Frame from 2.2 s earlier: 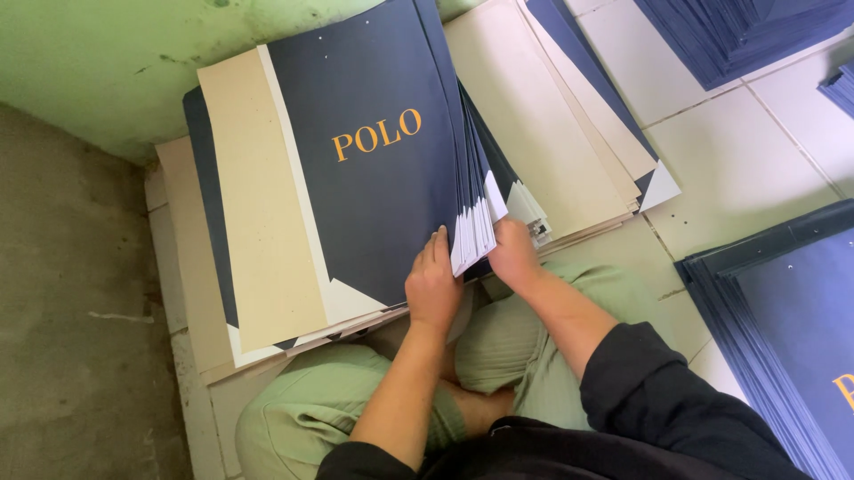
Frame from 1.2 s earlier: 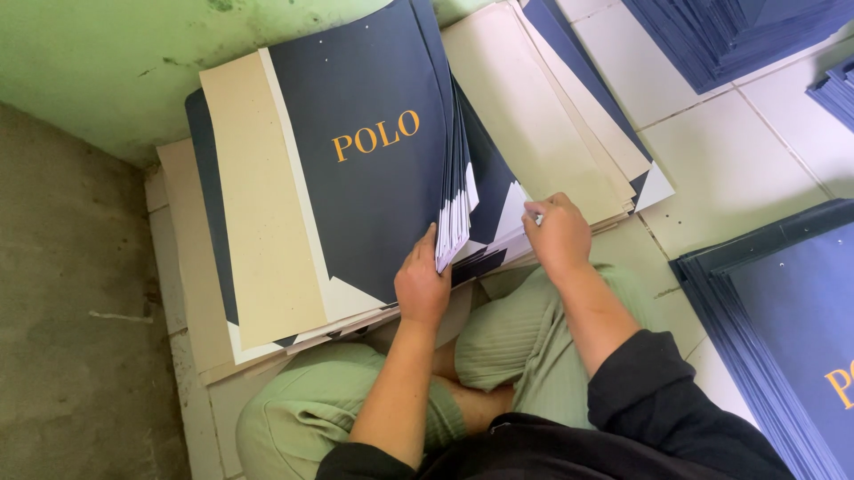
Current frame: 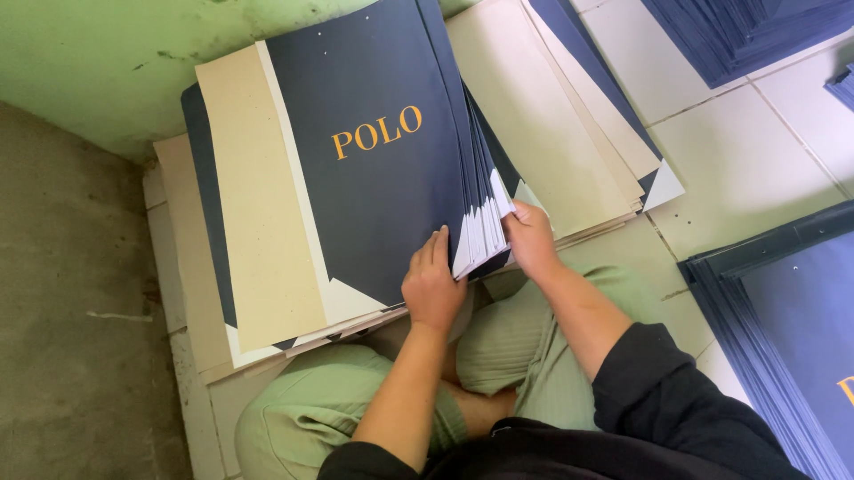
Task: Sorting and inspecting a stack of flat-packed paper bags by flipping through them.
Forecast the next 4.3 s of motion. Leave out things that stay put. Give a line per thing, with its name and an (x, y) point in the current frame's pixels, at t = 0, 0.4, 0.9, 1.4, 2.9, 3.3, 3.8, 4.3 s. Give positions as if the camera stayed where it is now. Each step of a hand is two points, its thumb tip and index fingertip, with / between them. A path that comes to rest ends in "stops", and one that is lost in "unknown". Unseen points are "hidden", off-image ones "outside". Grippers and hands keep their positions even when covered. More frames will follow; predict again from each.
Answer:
left hand: (460, 263)/(444, 226) (444, 256)/(432, 223) (448, 259)/(435, 225) (449, 259)/(436, 225) (470, 257)/(443, 228) (433, 245)/(427, 230) (407, 239)/(397, 245) (409, 237)/(400, 248)
right hand: (501, 207)/(493, 222) (536, 200)/(532, 192) (526, 210)/(525, 202) (522, 204)/(516, 214) (482, 209)/(475, 224) (467, 203)/(460, 220) (482, 218)/(478, 194) (493, 222)/(492, 202)

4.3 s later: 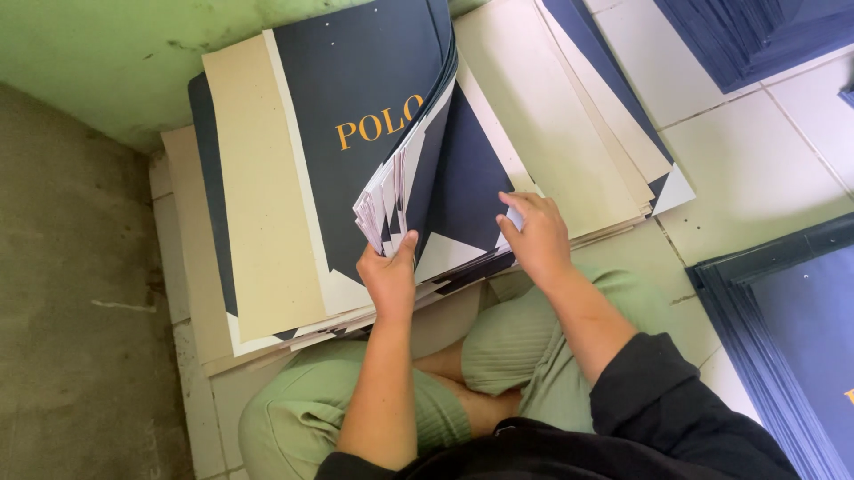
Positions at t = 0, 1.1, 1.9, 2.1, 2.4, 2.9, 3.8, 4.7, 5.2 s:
navy POLO paper bag with beige flap: (334, 160) (338, 158) (328, 159) (335, 157) (338, 158) (338, 157) (339, 158) (343, 164) (274, 102)
bunch of flat navy POLO paper bags: (384, 157) (388, 156) (375, 156) (387, 155) (388, 154) (390, 154) (390, 155) (390, 160) (369, 100)
left hand: (416, 233)/(406, 243) (425, 241)/(408, 240) (405, 232)/(394, 236) (428, 238)/(413, 246) (441, 236)/(423, 231) (435, 241)/(419, 248) (442, 242)/(422, 247) (457, 246)/(435, 228) (351, 163)/(342, 146)
right hand: (500, 220)/(499, 199) (446, 227)/(462, 172) (499, 208)/(485, 216) (481, 215)/(469, 207) (456, 226)/(452, 191) (438, 235)/(474, 173) (449, 216)/(458, 202) (492, 210)/(472, 186) (521, 220)/(497, 171)

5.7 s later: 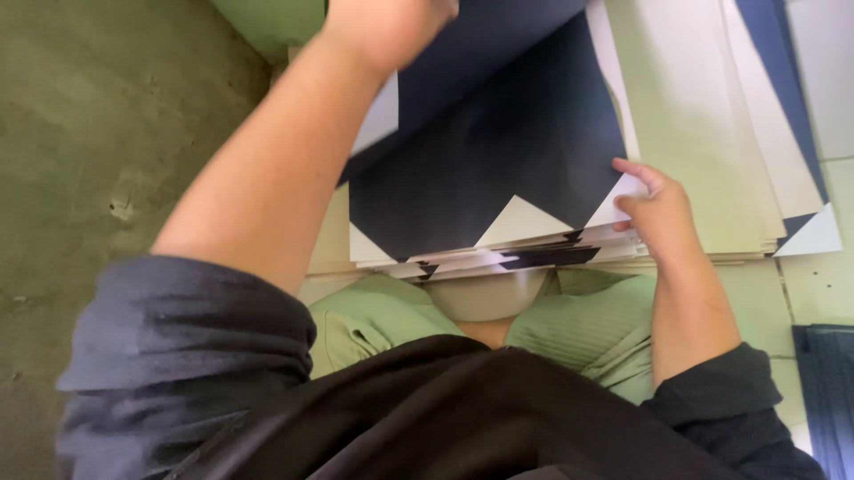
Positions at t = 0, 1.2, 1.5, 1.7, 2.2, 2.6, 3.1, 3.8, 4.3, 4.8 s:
navy POLO paper bag with beige flap: hidden (465, 117) (475, 115) (487, 124) (472, 106) (482, 107) (485, 107) stops
bunch of flat navy POLO paper bags: hidden (507, 114) (509, 121) (518, 133) (509, 108) (517, 106) (524, 103) (516, 97) stops
right hand: (622, 205)/(614, 163) (620, 209)/(612, 188) (629, 180)/(627, 173) (653, 155)/(621, 178) (687, 161)/(685, 154) (626, 193)/(662, 170) (651, 179)/(657, 173) (689, 197)/(741, 159) (829, 317)/(831, 311) (826, 303)/(832, 296)

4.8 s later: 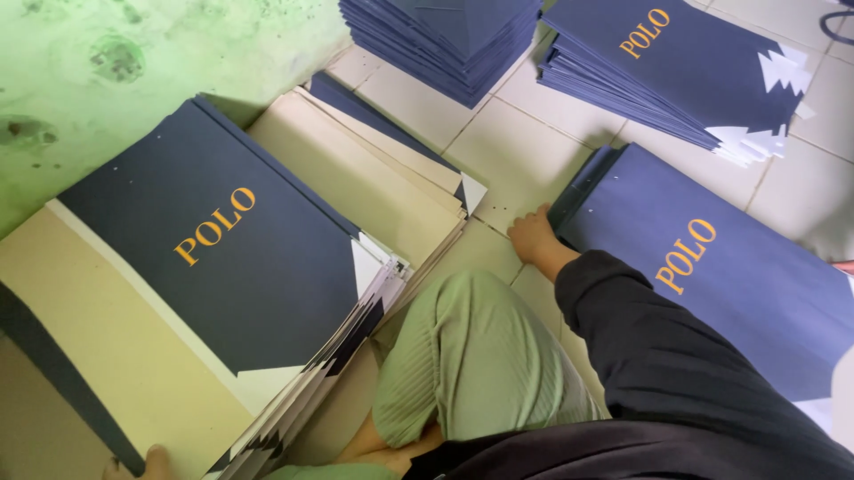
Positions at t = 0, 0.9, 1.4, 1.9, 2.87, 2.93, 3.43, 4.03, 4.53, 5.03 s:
navy POLO paper bag with beige flap: (180, 277) (180, 277) (193, 283) (163, 260) (209, 324) (214, 318) (215, 234) (139, 284) (244, 408) (246, 408)
left hand: (157, 444)/(122, 458) (218, 390)/(210, 375) (309, 405)/(277, 386) outside outside outside/(196, 471) outside outside outside outside
right hand: (521, 239)/(521, 232) (377, 266)/(389, 256) (363, 281)/(371, 269) (325, 268)/(332, 253) (368, 372)/(325, 320) (367, 397)/(306, 353) (332, 257)/(345, 269) (283, 308)/(276, 295) (337, 453)/(299, 420) (361, 278)/(357, 226)

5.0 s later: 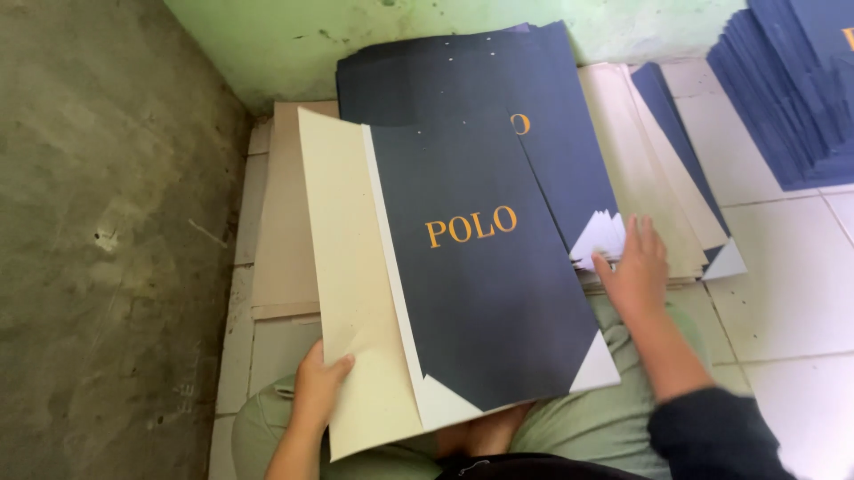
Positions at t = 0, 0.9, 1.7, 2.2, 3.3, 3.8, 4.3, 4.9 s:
navy POLO paper bag with beige flap: (443, 273) (390, 323) (481, 169) (477, 173) (469, 184) (466, 196) (517, 182) (520, 184)
left hand: (347, 362)/(340, 341) (294, 451)/(290, 427) (383, 285)/(369, 254) (384, 300)/(369, 269) (438, 305)/(455, 306) (395, 304)/(384, 305) (441, 309)/(443, 274) (462, 308)/(464, 277)
right hand: (597, 257)/(635, 217) (542, 334)/(531, 293) (518, 307)/(517, 244) (519, 311)/(510, 276) (464, 326)/(466, 272) (591, 250)/(584, 246) (669, 238)/(667, 232) (658, 240)/(677, 215)

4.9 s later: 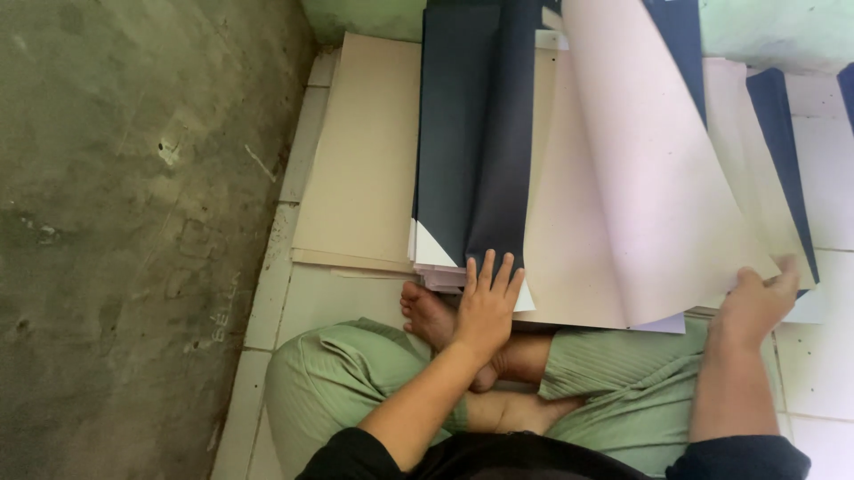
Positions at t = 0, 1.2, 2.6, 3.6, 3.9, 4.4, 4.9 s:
navy POLO paper bag with beige flap: (607, 180) (563, 166) (555, 175) (559, 158) stops
left hand: (509, 299)/(519, 267) (466, 308)/(440, 252) (475, 293)/(464, 271) (470, 290)/(464, 266) (468, 289)/(464, 264) (471, 300)/(470, 279) (469, 285)/(467, 263)
right hand: (749, 276)/(779, 253) (486, 181)/(497, 128) (496, 244)/(481, 196) (460, 120)/(468, 86) (454, 101)/(461, 70) (448, 64)/(460, 43) (449, 135)/(464, 105)

